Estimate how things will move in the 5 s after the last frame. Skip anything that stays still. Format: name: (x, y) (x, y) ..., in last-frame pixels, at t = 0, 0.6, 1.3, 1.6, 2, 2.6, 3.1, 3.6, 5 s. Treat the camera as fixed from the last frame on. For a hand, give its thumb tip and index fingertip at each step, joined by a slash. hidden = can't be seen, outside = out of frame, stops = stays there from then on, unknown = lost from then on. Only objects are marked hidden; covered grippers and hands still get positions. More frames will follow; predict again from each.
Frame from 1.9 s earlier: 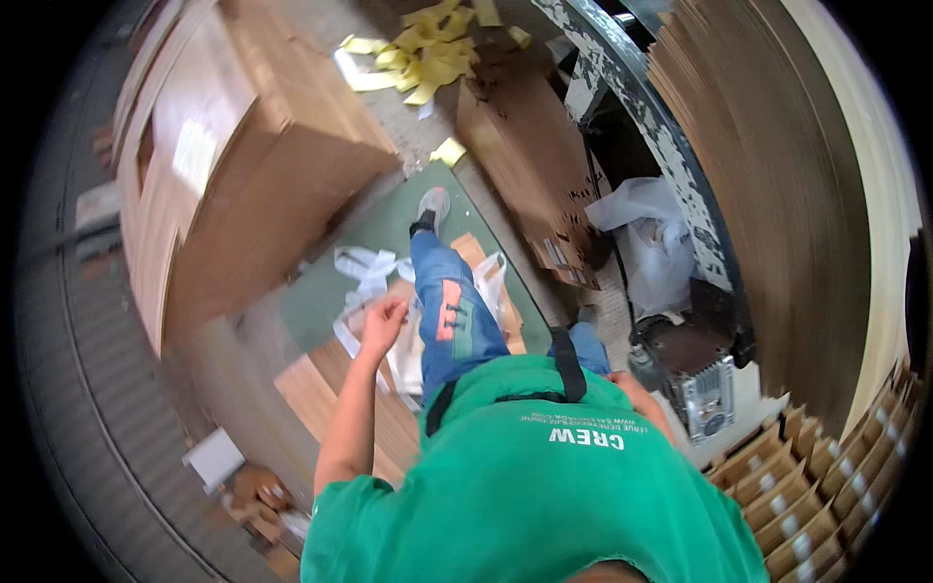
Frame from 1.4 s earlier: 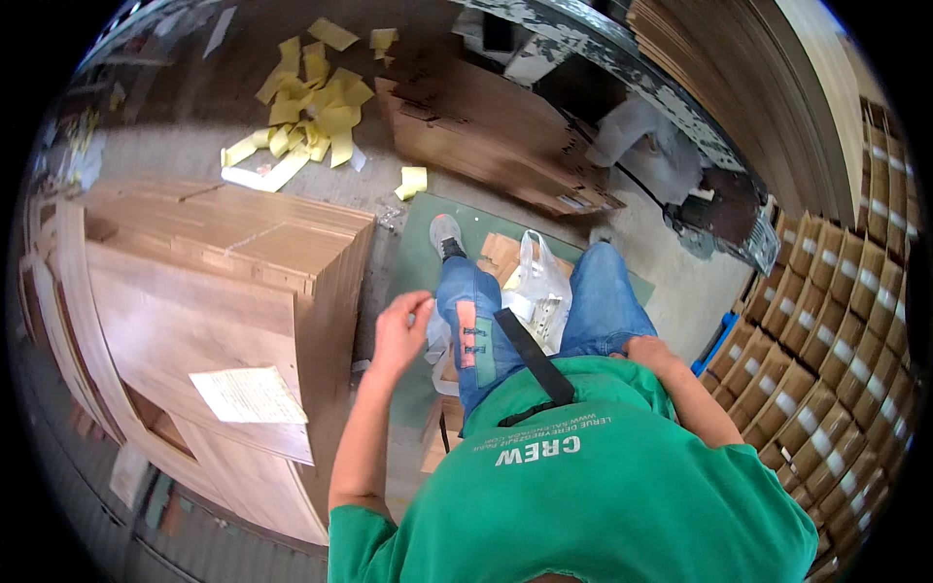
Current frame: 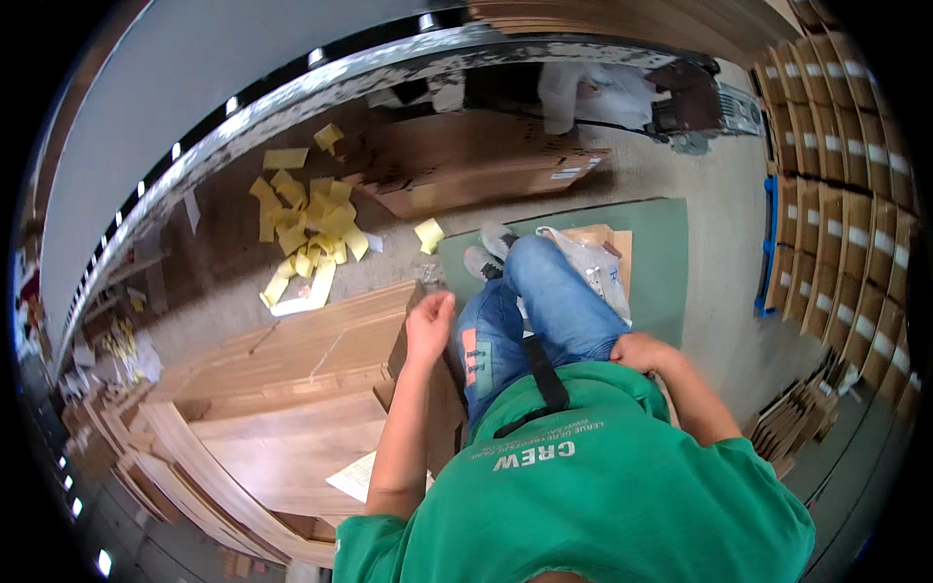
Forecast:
left hand: (451, 299)/(451, 299) (496, 374)/(482, 382) (402, 262)/(404, 269) (366, 221)/(370, 230) (363, 196)/(367, 198) (367, 208)/(367, 205) (372, 196)/(371, 197) stops
right hand: (609, 370)/(620, 369) (579, 353)/(598, 353) (604, 236)/(606, 240) (603, 201)/(603, 208) (601, 166)/(603, 164) (608, 171)/(606, 168) (606, 171)/(605, 173) stops

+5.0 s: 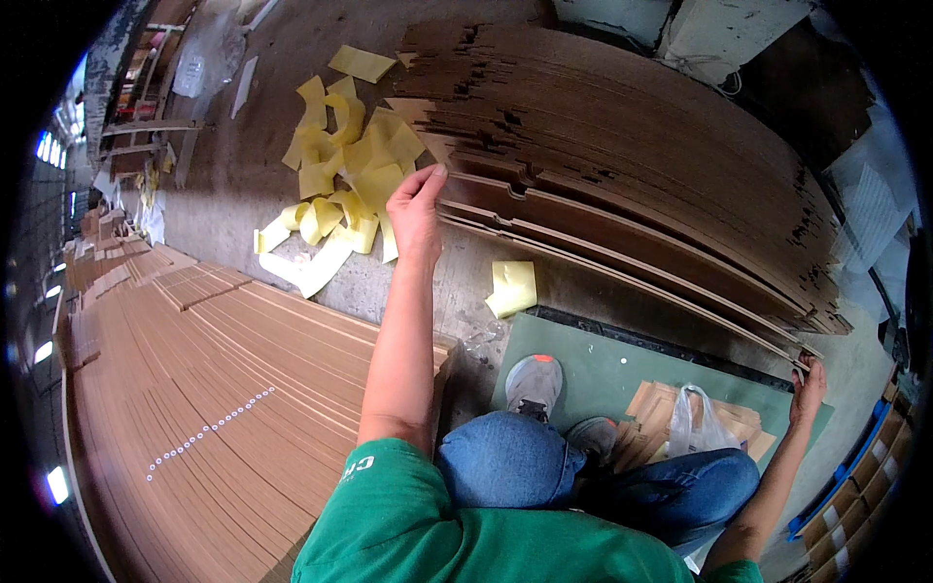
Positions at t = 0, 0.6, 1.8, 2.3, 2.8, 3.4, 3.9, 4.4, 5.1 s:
bundle of notched wooden panels: (630, 258) (631, 264) (639, 259) (636, 261) (635, 263) (621, 282) (618, 276) (618, 272) (614, 286)
left hand: (437, 167)/(441, 166) (447, 161)/(446, 161) (458, 150)/(456, 158) (446, 167)/(446, 159) (449, 160)/(453, 159) (448, 182)/(452, 176) (457, 189)/(458, 187) (456, 190)/(459, 189) (493, 161)/(481, 154)
right hand: (814, 362)/(809, 357) (815, 361)/(811, 357) (817, 361)/(811, 355) (815, 361)/(810, 355) (814, 363)/(808, 358) (691, 220)/(704, 213) (645, 219)/(647, 203) (643, 237)/(644, 217) (611, 266)/(635, 289)

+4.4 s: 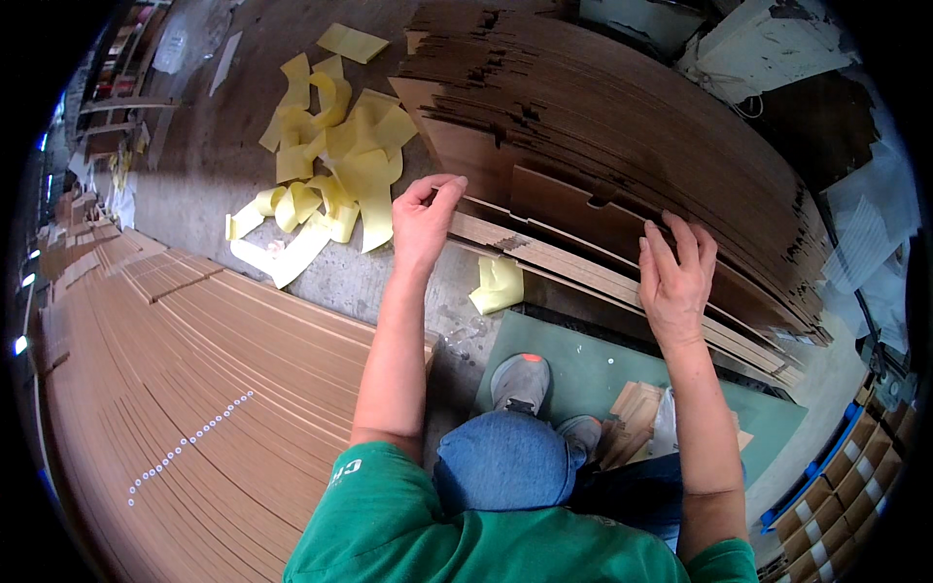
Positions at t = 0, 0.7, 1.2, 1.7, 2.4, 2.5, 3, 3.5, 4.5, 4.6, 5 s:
bundle of notched wooden panels: (609, 274) (611, 292) (617, 294) (616, 289) (604, 279) (606, 278) (614, 275) (612, 280) stops
left hand: (458, 183)/(460, 183) (502, 156)/(488, 147) (507, 160)/(492, 155) (502, 181)/(488, 179) (445, 129)/(411, 124) (442, 135)/(410, 127) (541, 159)/(527, 142) (541, 159)/(515, 155) (530, 179)/(513, 152) (532, 183)/(516, 160) (540, 173)/(514, 168)
right hand: (651, 246)/(655, 226) (618, 273)/(638, 296) (625, 272)/(641, 266) (630, 271)/(644, 268) (631, 268)/(641, 264) (629, 269)/(641, 263) (630, 264)/(642, 258) (629, 273)/(639, 267) (634, 267)/(644, 263) (632, 269)/(644, 263) (625, 276)/(646, 259)

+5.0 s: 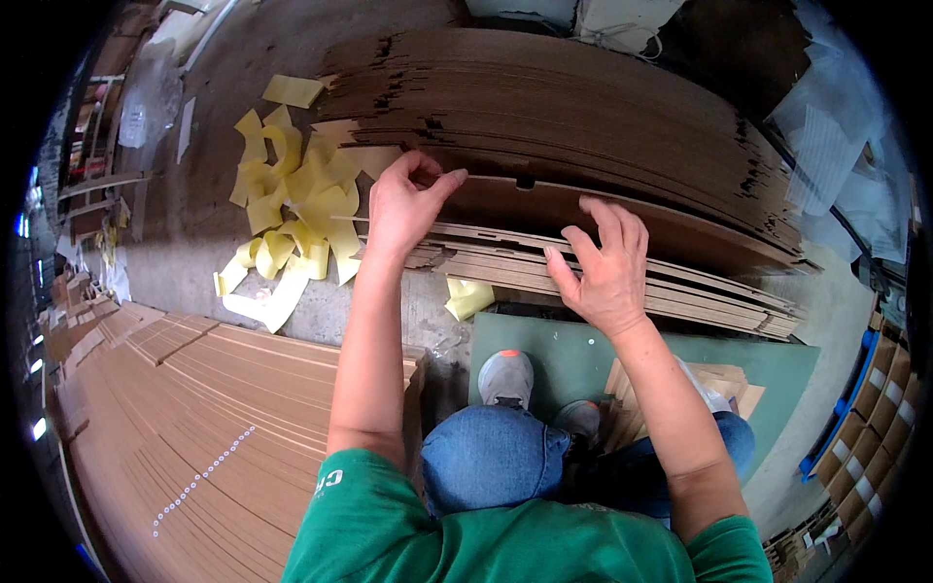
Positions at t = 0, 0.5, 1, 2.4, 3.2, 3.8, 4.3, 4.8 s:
bundle of notched wooden panels: (554, 262) (556, 245) (545, 253) (560, 252) (629, 300) (620, 281) (611, 271) (600, 255)
left hand: (457, 175)/(436, 176) (460, 178)/(435, 179) (456, 201)/(429, 178) (304, 200)/(333, 185) (290, 231)/(337, 200) (297, 219)/(337, 194) (310, 207)/(353, 190) (329, 204)/(346, 189)
right hand: (559, 253)/(576, 231) (559, 234)/(581, 220) (561, 250)/(579, 239) (559, 252)/(573, 230) (814, 321)/(791, 296) (790, 300)/(769, 277) (771, 296)/(756, 278) (765, 293)/(753, 277)

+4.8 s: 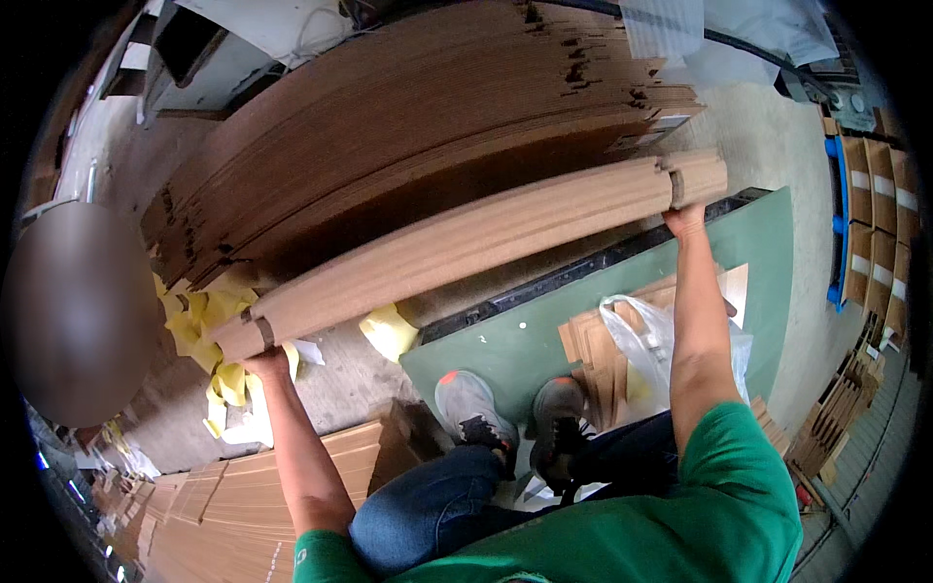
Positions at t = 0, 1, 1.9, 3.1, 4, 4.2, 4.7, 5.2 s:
bundle of notched wooden panels: (469, 243) (610, 296) hidden hidden hidden hidden hidden hidden
left hand: (227, 338)/(234, 314) (144, 398)/(164, 359) unknown
right hand: (694, 167)/(671, 156) (805, 186)/(784, 160) unknown

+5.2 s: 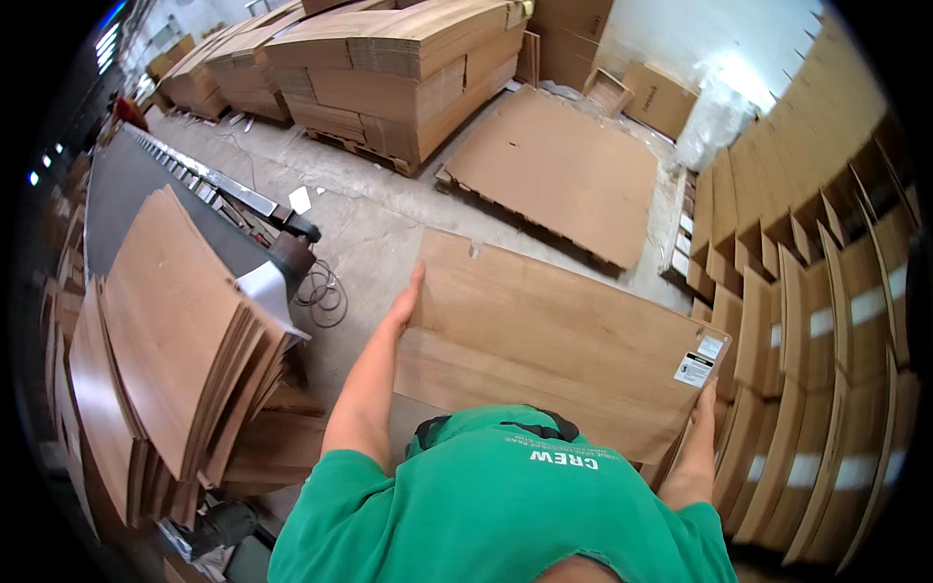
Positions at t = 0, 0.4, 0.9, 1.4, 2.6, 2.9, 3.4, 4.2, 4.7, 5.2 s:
bundle of notched wooden panels: (554, 347) (562, 238) (534, 152) (501, 137) (502, 162) (500, 154) (500, 154) (500, 154) hidden hidden
left hand: (418, 268)/(423, 286) (437, 199)/(446, 220) (430, 149)/(439, 168) (429, 167)/(439, 181) (466, 184)/(464, 202) (464, 184)/(465, 206) (480, 246)/(485, 263) (615, 368)/(619, 369) (525, 535)/(530, 530) outside
right hand: (713, 361)/(698, 360) (691, 228)/(683, 236) (628, 118)/(631, 135) (541, 97)/(549, 109) (529, 119)/(534, 117) (520, 148)/(516, 145) (580, 132)/(582, 135) (567, 213)/(573, 214) (472, 319)/(472, 316) (361, 515)/(365, 507)

